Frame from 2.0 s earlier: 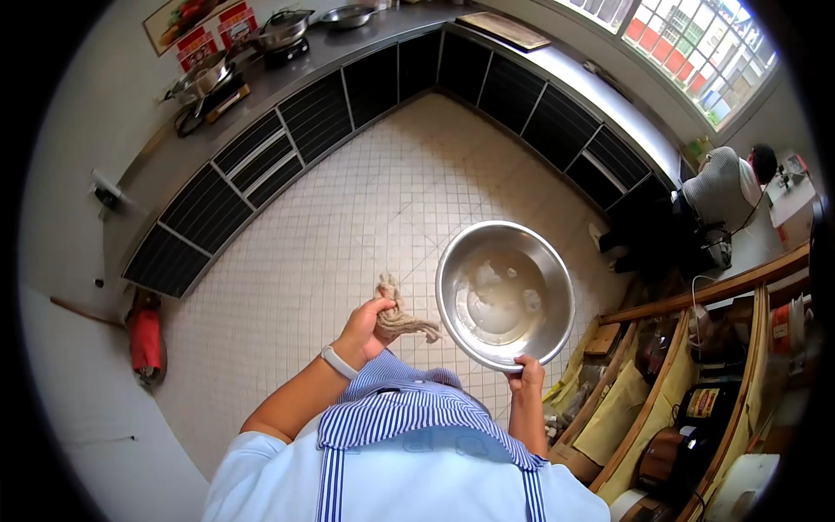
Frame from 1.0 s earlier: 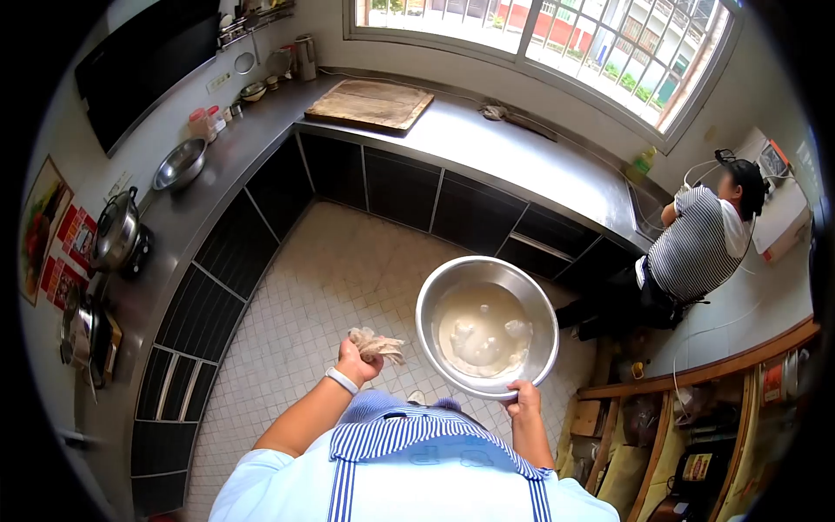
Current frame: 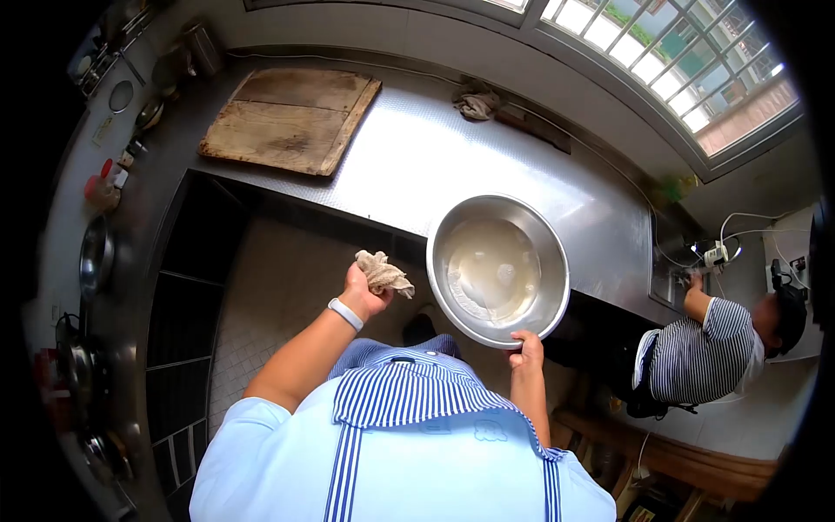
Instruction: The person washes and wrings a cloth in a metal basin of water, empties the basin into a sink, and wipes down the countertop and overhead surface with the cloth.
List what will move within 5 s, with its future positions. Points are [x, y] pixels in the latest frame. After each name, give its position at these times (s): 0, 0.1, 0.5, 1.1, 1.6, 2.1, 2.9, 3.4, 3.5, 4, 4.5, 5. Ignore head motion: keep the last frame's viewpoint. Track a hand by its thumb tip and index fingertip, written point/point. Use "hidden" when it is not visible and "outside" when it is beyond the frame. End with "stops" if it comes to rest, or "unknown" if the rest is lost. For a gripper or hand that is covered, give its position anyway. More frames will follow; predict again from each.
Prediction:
round stainless steel basin: [497, 271] [505, 251] [517, 208] [521, 200] stops
beige cloth with red trim: [384, 273] [390, 260] [428, 209] [495, 179] [530, 253] [556, 328] [542, 335] [558, 316] [569, 310] [595, 382] [560, 348] [556, 217]
left hand: [364, 259]/[380, 257] [370, 245]/[389, 242] [416, 183]/[432, 188] [494, 175]/[497, 175] [516, 253]/[532, 247] [544, 298]/[550, 299] [562, 321]/[580, 321] [570, 298]/[581, 293] [575, 283]/[588, 274] [545, 292]/[554, 289] [528, 294]/[533, 287] [516, 183]/[520, 185]
right hand: [516, 333]/[519, 327] [525, 312]/[528, 307] [537, 263]/[539, 261] [567, 274]/[566, 279] [535, 269]/[534, 265] [599, 356]/[596, 348] [539, 365]/[545, 369] [566, 335]/[581, 320] [582, 338]/[596, 322] [620, 426]/[635, 399] [619, 393]/[625, 363] [618, 243]/[609, 219]

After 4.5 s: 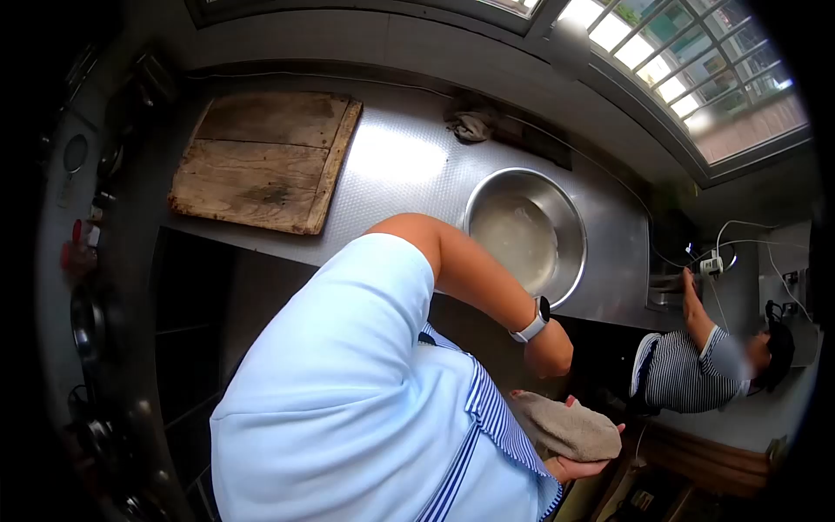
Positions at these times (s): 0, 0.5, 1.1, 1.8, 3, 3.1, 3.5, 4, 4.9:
beige cloth with red trim: [569, 427] [580, 336] [537, 237] [515, 257] hidden hidden [534, 244] [518, 243] hidden
left hand: [542, 377]/[546, 366] [536, 277]/[539, 272] [510, 223]/[504, 217] [493, 237]/[502, 245] [530, 247]/[538, 255] [522, 250]/[528, 261] [508, 211]/[507, 212] [502, 241]/[498, 250] [530, 214]/[534, 225]
right hand: [615, 450]/[623, 422] [630, 340]/[625, 312] [560, 271]/[567, 263] [515, 256]/[511, 251] [545, 221]/[544, 230] [546, 223]/[542, 233] [555, 246]/[546, 258] [502, 269]/[504, 258] [538, 222]/[534, 227]

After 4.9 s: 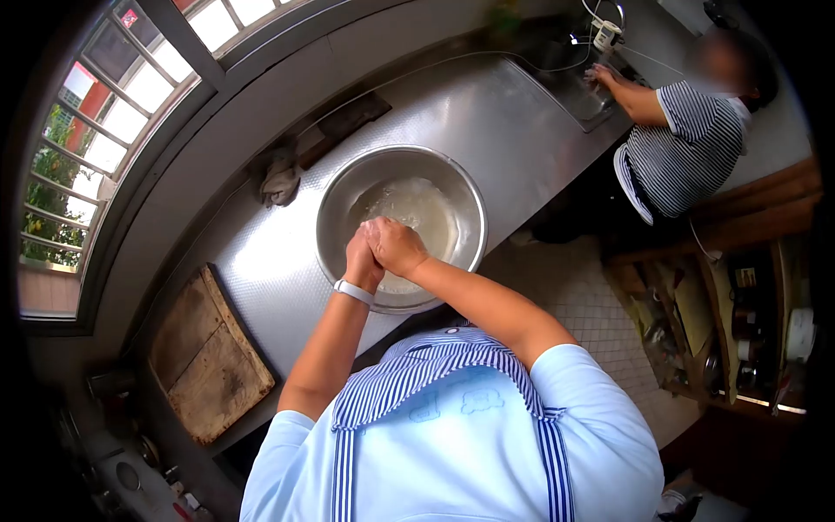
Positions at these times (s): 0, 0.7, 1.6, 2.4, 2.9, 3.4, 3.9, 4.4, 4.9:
beige cloth with red trim: hidden hidden [416, 240] [426, 208] [415, 256] [332, 265] [382, 186] [422, 212] [428, 235]
left hand: [364, 219]/[378, 223] [373, 223]/[384, 232] [368, 234]/[371, 232] [325, 246]/[308, 228] [326, 246]/[309, 229] [300, 247]/[312, 229] [326, 250]/[305, 229] [319, 243]/[308, 232] [315, 242]/[309, 231]
right hand: [367, 229]/[376, 229] [385, 229]/[387, 240] [440, 249]/[442, 230] [451, 189]/[452, 189] [426, 290]/[436, 289] [332, 271]/[335, 271] [405, 145]/[407, 159] [428, 244]/[433, 246] [418, 273]/[421, 268]

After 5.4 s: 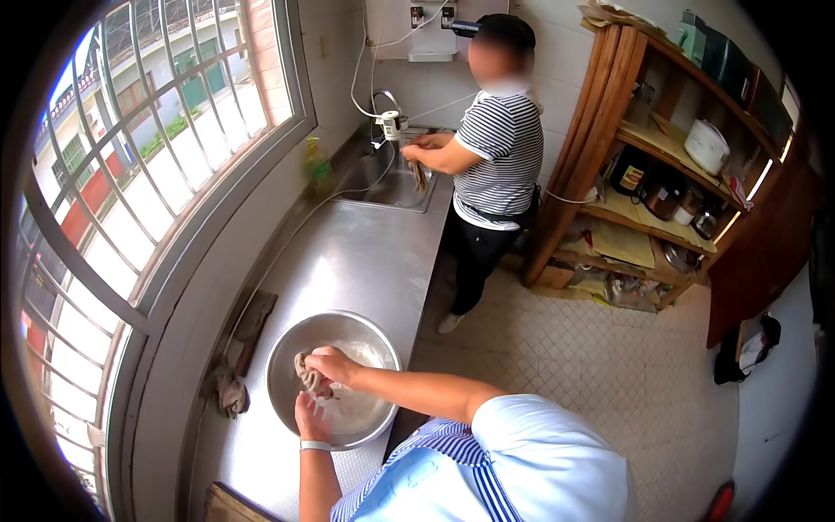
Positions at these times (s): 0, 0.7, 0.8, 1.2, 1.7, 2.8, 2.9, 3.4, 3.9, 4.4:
beige cloth with red trim: [312, 375] [331, 390] [333, 392] [342, 399] [325, 371] [328, 401] [317, 396] [326, 395] [334, 395] [341, 394]
left hand: [301, 395]/[309, 395] [307, 382]/[319, 377] [311, 383]/[322, 378] [327, 379]/[334, 388] [298, 400]/[293, 389] [313, 388]/[321, 380] [308, 382]/[317, 377] [313, 379]/[320, 375] [311, 379]/[316, 379] [327, 390]/[325, 397]
right hand: [306, 361]/[309, 370] [305, 392]/[309, 389] [304, 387]/[309, 385] [319, 367]/[331, 369] [337, 331]/[345, 340] [308, 394]/[305, 392] [314, 405]/[316, 398] [310, 387]/[318, 383] [316, 378]/[325, 379] [336, 383]/[350, 390]

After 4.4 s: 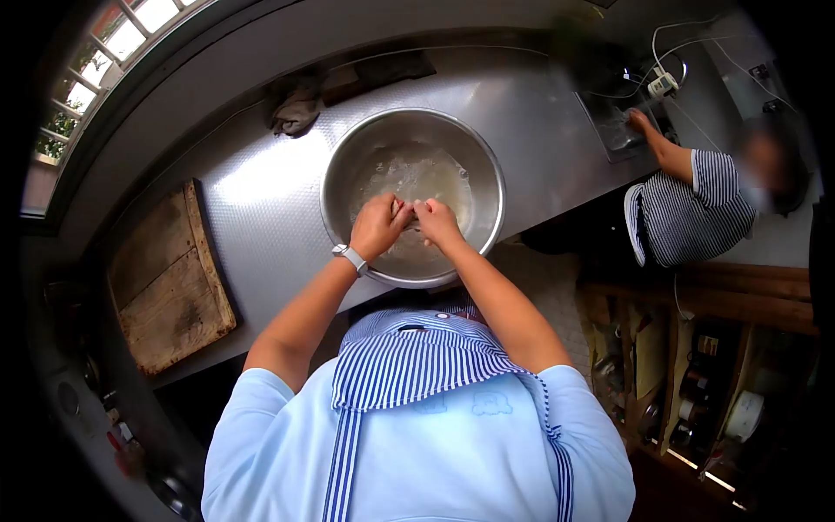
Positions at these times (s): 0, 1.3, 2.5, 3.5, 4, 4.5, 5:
beige cloth with red trim: [411, 219] [349, 241] [397, 224] [404, 214] [401, 196] [402, 206] [404, 203]
left hand: [406, 205]/[394, 206] [299, 186]/[326, 174] [337, 206]/[327, 196] [392, 199]/[398, 201] [401, 172]/[407, 182] [383, 180]/[401, 183] [407, 184]/[420, 182]
right hand: [417, 204]/[420, 222] [345, 239]/[337, 232] [387, 253]/[383, 241] [409, 223]/[408, 212] [385, 195]/[395, 194] [410, 183]/[410, 186] [424, 165]/[408, 187]

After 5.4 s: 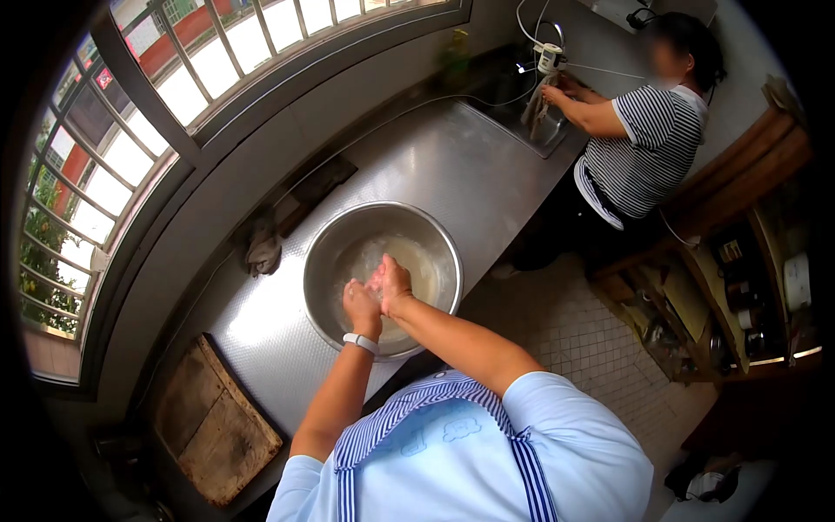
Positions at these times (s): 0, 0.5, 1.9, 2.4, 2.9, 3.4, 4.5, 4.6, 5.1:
round stainless steel basin: [382, 279] [382, 279] [382, 279] [388, 255] [431, 158] [469, 114] [497, 87] [501, 90] [480, 103]
beige cloth with red trim: [374, 298] [382, 300] [428, 281] [496, 208] [500, 182] [525, 147] [516, 122] [516, 125] [530, 141]
left hand: [354, 279]/[364, 279] [368, 283]/[370, 291] [348, 336]/[350, 335] [360, 309]/[364, 309] [427, 186]/[429, 187] [484, 111]/[487, 117] [499, 108]/[471, 106] [497, 111]/[469, 110] [488, 122]/[466, 129]
right hand: [386, 253]/[383, 269] [397, 272]/[395, 285] [438, 270]/[436, 262] [502, 195]/[499, 193] [501, 153]/[487, 168] [519, 125]/[516, 135] [524, 114]/[518, 112] [522, 115]/[517, 113] [530, 126]/[535, 128]

